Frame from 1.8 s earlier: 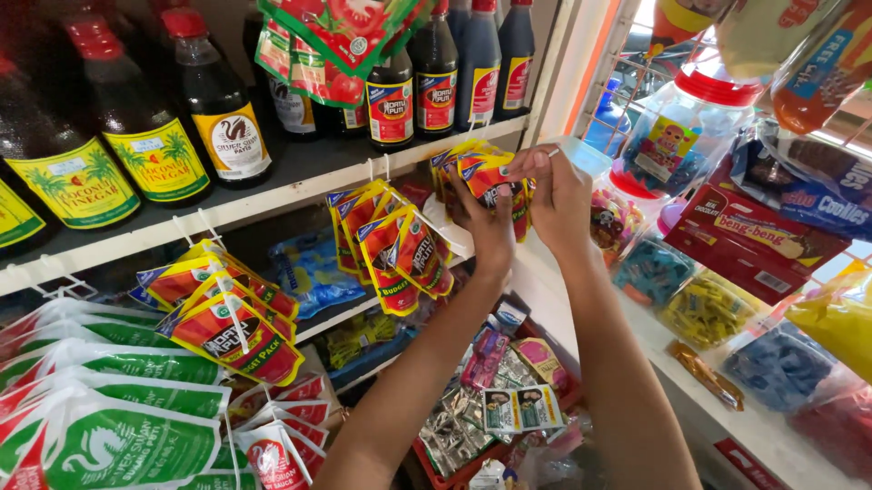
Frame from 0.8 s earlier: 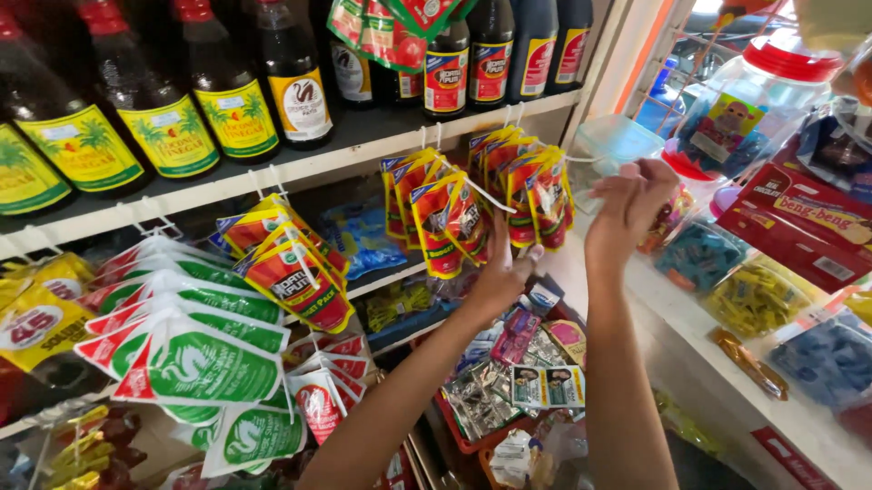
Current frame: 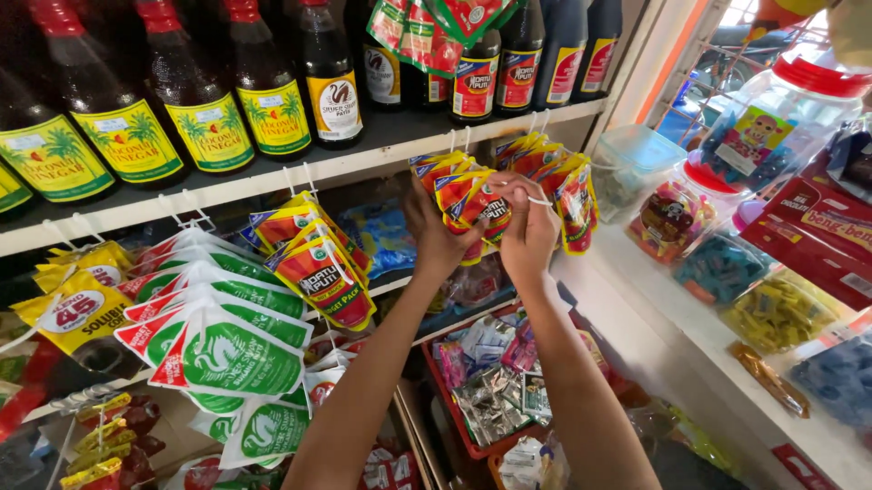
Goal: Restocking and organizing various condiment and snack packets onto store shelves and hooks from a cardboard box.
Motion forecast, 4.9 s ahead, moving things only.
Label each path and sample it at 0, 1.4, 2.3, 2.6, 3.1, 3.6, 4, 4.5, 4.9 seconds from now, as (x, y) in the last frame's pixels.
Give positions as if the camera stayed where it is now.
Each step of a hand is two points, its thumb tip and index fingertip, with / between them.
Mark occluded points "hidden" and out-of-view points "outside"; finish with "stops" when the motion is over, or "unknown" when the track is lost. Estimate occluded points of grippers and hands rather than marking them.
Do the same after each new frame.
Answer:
bunch of red-yellow Datu Puti pouches on a hook: (466, 199) (457, 259) stops
bunch of red-yellow Datu Puti pouches on a hook: (313, 264) (294, 270) (378, 213) (365, 205) (364, 205) (374, 209) (379, 211) (377, 212) (382, 205)
left hand: (489, 222)/(413, 175) (359, 279)/(266, 256) (420, 207)/(362, 195) (406, 204)/(350, 199) (416, 192)/(359, 199) (423, 197)/(372, 196) (381, 209)/(406, 216) (406, 206)/(393, 203) (404, 206)/(370, 197)
right hand: (522, 188)/(505, 191) (339, 276)/(323, 283) (403, 228)/(397, 236) (377, 246)/(375, 243) (395, 217)/(391, 215) (400, 225)/(390, 229) (441, 225)/(426, 249) (406, 202)/(427, 248) (379, 227)/(412, 256)

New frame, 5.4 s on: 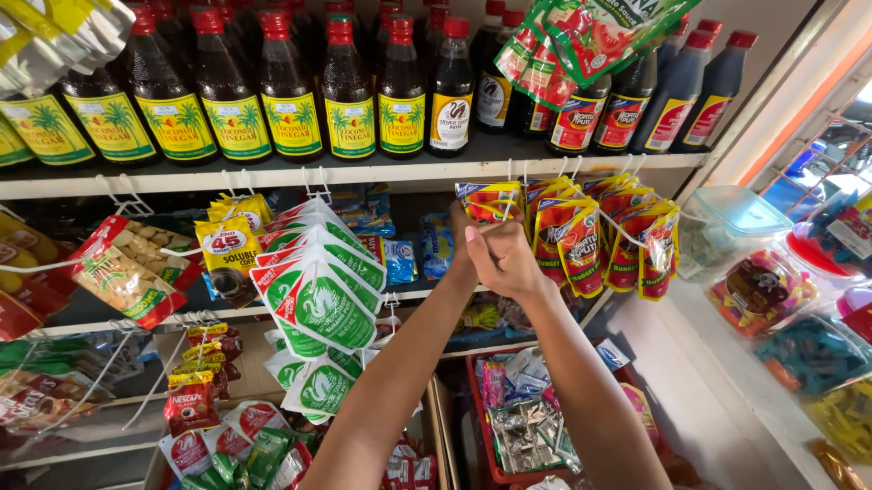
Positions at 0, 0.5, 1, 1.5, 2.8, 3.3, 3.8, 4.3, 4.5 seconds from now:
bunch of red-yellow Datu Puti pouches on a hook: (490, 204) (478, 202) (488, 224) (491, 236) (477, 246) stops
bunch of green-white Silver Swan pouches on a hook: (319, 283) (319, 283) (319, 283) (319, 283) (309, 258) (339, 256) (385, 256) (381, 262) (384, 291)
left hand: (483, 204)/(490, 206) (459, 212)/(470, 203) (515, 231)/(455, 218) (517, 264)/(447, 218) (366, 295)/(295, 258) (395, 284)/(339, 236) (430, 290)/(382, 244) (415, 307)/(350, 256) (401, 326)/(346, 279)
right hand: (471, 232)/(491, 260) (500, 224)/(520, 247) (539, 225)/(555, 260) (549, 237)/(549, 236) (329, 260)/(323, 263) (378, 243)/(372, 249) (421, 256)/(413, 258) (412, 284)/(431, 257) (399, 335)/(410, 318)

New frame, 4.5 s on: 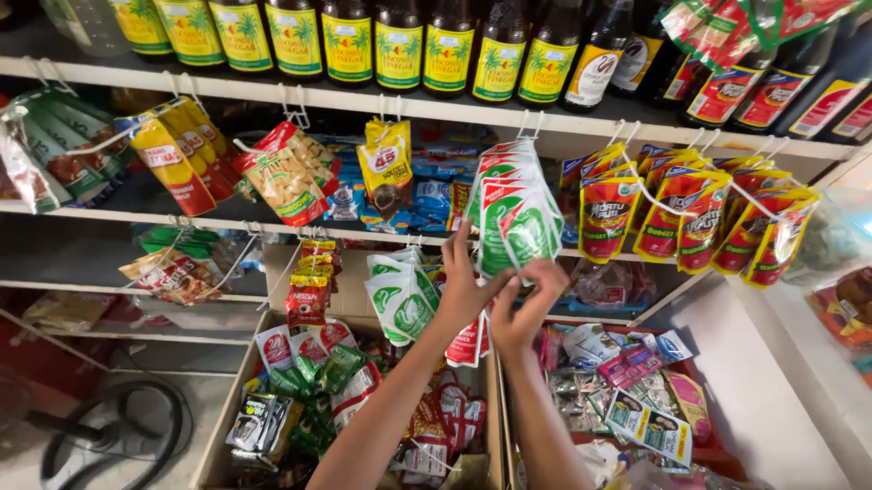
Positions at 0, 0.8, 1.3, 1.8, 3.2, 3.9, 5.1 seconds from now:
red Nagaraya cracker nut packet: hidden (375, 394) (375, 394) (375, 394) (377, 392) (368, 425) (299, 421)
left hand: (508, 273)/(467, 220) (392, 477)/(393, 463) (382, 484)/(387, 474) (376, 483)/(381, 477) (300, 467)/(306, 459) (323, 428)/(335, 423) (287, 422)/(306, 408)
right hand: (514, 278)/(530, 263) (418, 486)/(413, 479) (419, 487)/(414, 480) (414, 487)/(408, 480) (370, 426)/(375, 407) (379, 450)/(375, 440) (314, 412)/(319, 396)

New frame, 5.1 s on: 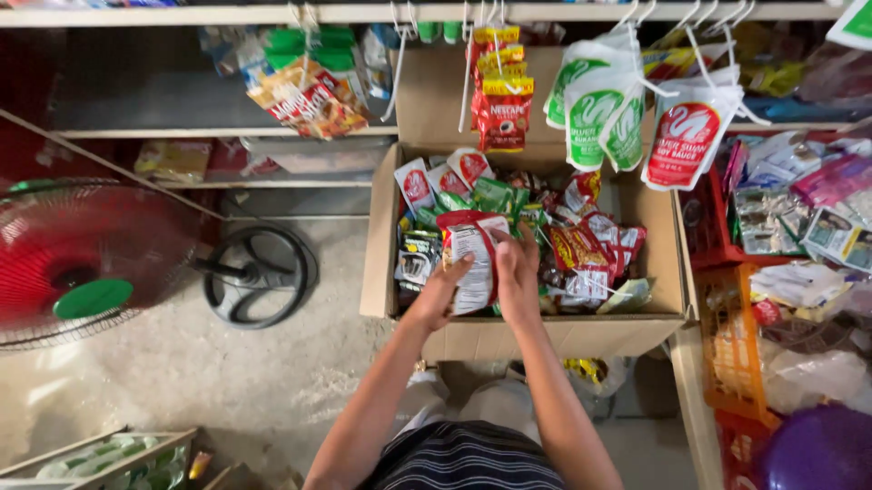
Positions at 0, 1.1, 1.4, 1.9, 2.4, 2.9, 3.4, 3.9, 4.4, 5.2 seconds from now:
red Nagaraya cracker nut packet: (473, 259) (449, 156) (448, 154) (454, 154) (450, 153) (453, 155) (452, 144) (460, 137) (481, 109) (481, 109)
white wire hook: (591, 284) (591, 284) (591, 284) (591, 284) (591, 284) (591, 284) (591, 284) hidden hidden (547, 259)
left hand: (474, 260)/(479, 247) (437, 160)/(414, 124) (438, 157)/(415, 120) (438, 159)/(418, 124) (435, 159)/(418, 125) (438, 161)/(421, 127) (439, 150)/(420, 105) (447, 148)/(435, 96) (480, 210)/(478, 175) (544, 273)/(544, 258)
right hand: (499, 250)/(498, 234) (490, 112)/(487, 111) (491, 110)/(486, 116) (494, 115)/(486, 116) (491, 120)/(485, 120) (493, 124)/(489, 122) (478, 118)/(479, 114) (489, 113)/(489, 112) (504, 207)/(512, 197) (572, 288)/(565, 286)

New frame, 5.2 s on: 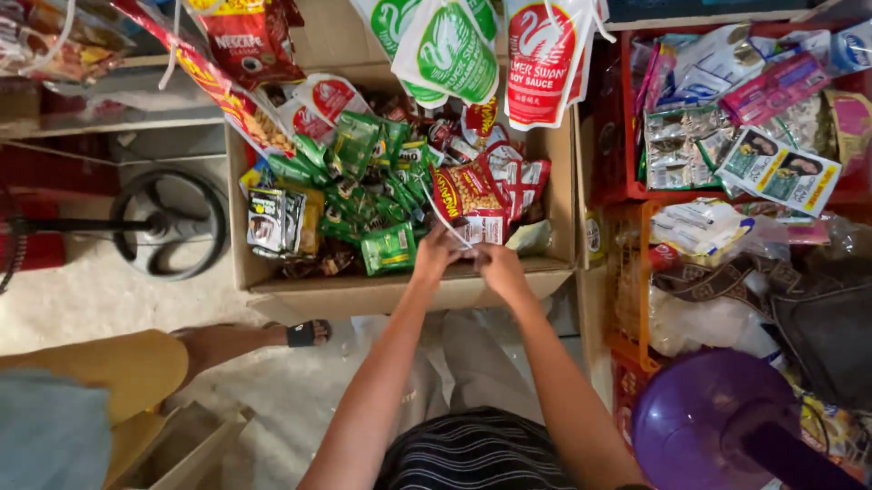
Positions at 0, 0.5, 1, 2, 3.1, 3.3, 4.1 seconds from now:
red Nagaraya cracker nut packet: (466, 191) (466, 191) (466, 191) (485, 229) (466, 228) (464, 220) (455, 225)
white wire hook: (447, 225) (443, 192) (420, 191) (423, 188) hidden hidden hidden
left hand: (452, 237)/(454, 219) (447, 227)/(448, 214) (448, 229)/(450, 219) (478, 231)/(472, 220) (443, 217)/(438, 206) (452, 218)/(450, 204) (438, 216)/(426, 176)
right hand: (476, 254)/(470, 251) (475, 256)/(467, 250) (467, 241)/(459, 220) (510, 223)/(525, 213) (475, 250)/(482, 221) (481, 240)/(497, 215) (475, 215)/(465, 207)

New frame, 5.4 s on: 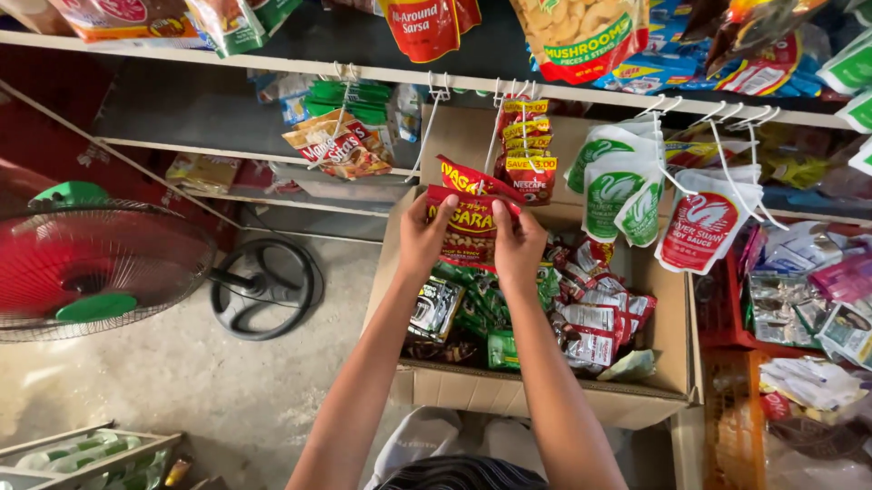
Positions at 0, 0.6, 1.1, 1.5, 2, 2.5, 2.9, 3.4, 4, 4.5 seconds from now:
red Nagaraya cracker nut packet: (467, 229) (467, 223) (469, 223) (473, 210) (468, 196) (482, 179) (487, 215) stops
small brown sachet: hidden hidden hidden hidden hidden hidden hidden (564, 337) (566, 337) (579, 357)
left hand: (452, 198)/(455, 198) (454, 193)/(457, 193) (456, 189)/(459, 192) (462, 176)/(465, 180) (455, 167)/(459, 173) (463, 195)/(433, 178) (523, 330)/(517, 319) (550, 374)/(544, 368) (549, 372)/(548, 366) (575, 373)/(582, 341)
right hand: (499, 205)/(496, 201) (496, 205)/(492, 199) (500, 199)/(497, 191) (497, 196)/(504, 180) (484, 234)/(485, 185) (525, 250)/(516, 234) (573, 360)/(566, 349) (572, 380)/(573, 376) (569, 363)/(559, 344) (595, 371)/(585, 360)

